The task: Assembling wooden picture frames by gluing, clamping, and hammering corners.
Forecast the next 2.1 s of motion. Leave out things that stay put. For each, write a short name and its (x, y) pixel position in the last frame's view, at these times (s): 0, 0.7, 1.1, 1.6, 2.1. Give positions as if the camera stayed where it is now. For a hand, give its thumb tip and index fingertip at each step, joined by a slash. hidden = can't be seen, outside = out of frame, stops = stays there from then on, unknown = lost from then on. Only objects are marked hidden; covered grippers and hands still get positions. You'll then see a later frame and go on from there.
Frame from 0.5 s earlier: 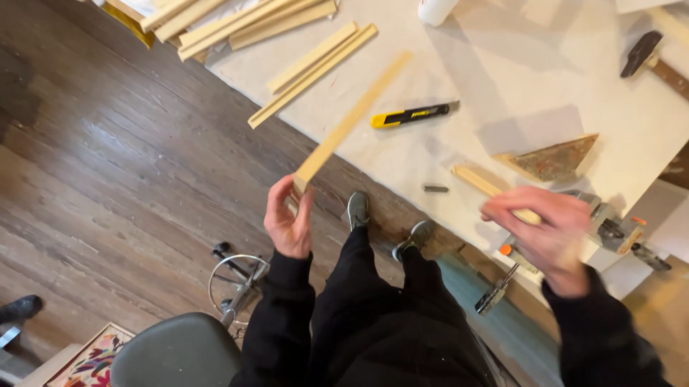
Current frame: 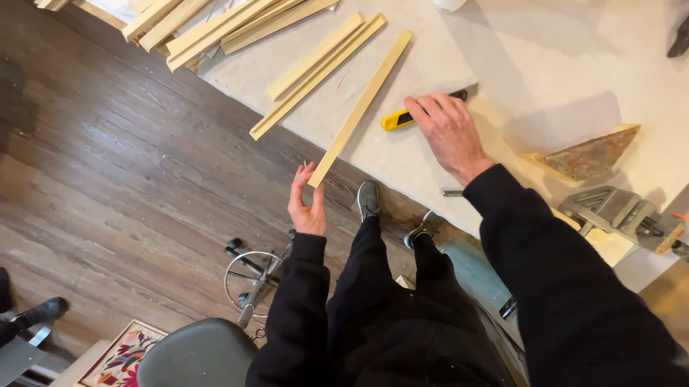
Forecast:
long pale wooden frame strip: (361, 109) (433, 105) (511, 99) stops
yellow and black utility knife: (427, 109) outside outside outside outside
left hand: (321, 183)/(314, 172) (363, 178)/(350, 164) (400, 194)/(392, 171) (580, 259)/(615, 246) (577, 255)/(609, 245)
right hand: (429, 118)/(414, 98) (688, 312)/outside outside (645, 290)/(676, 280) (626, 289)/(652, 272)

